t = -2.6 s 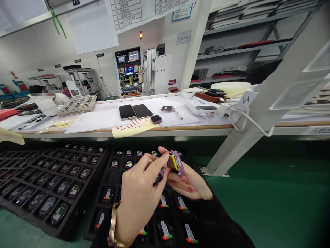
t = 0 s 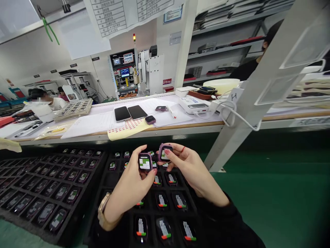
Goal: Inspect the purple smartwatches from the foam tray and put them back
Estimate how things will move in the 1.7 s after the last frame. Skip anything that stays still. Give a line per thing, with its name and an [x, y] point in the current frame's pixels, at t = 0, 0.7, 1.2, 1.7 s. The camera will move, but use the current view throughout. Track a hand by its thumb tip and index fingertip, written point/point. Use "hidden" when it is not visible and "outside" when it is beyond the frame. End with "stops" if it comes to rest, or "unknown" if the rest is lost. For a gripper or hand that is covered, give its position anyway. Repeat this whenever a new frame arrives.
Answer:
purple smartwatch: [145, 162] [147, 154] [153, 155] [153, 157]
left hand: [153, 170]/[147, 147] [147, 151]/[147, 142] [152, 158]/[152, 142] [152, 154]/[154, 145]

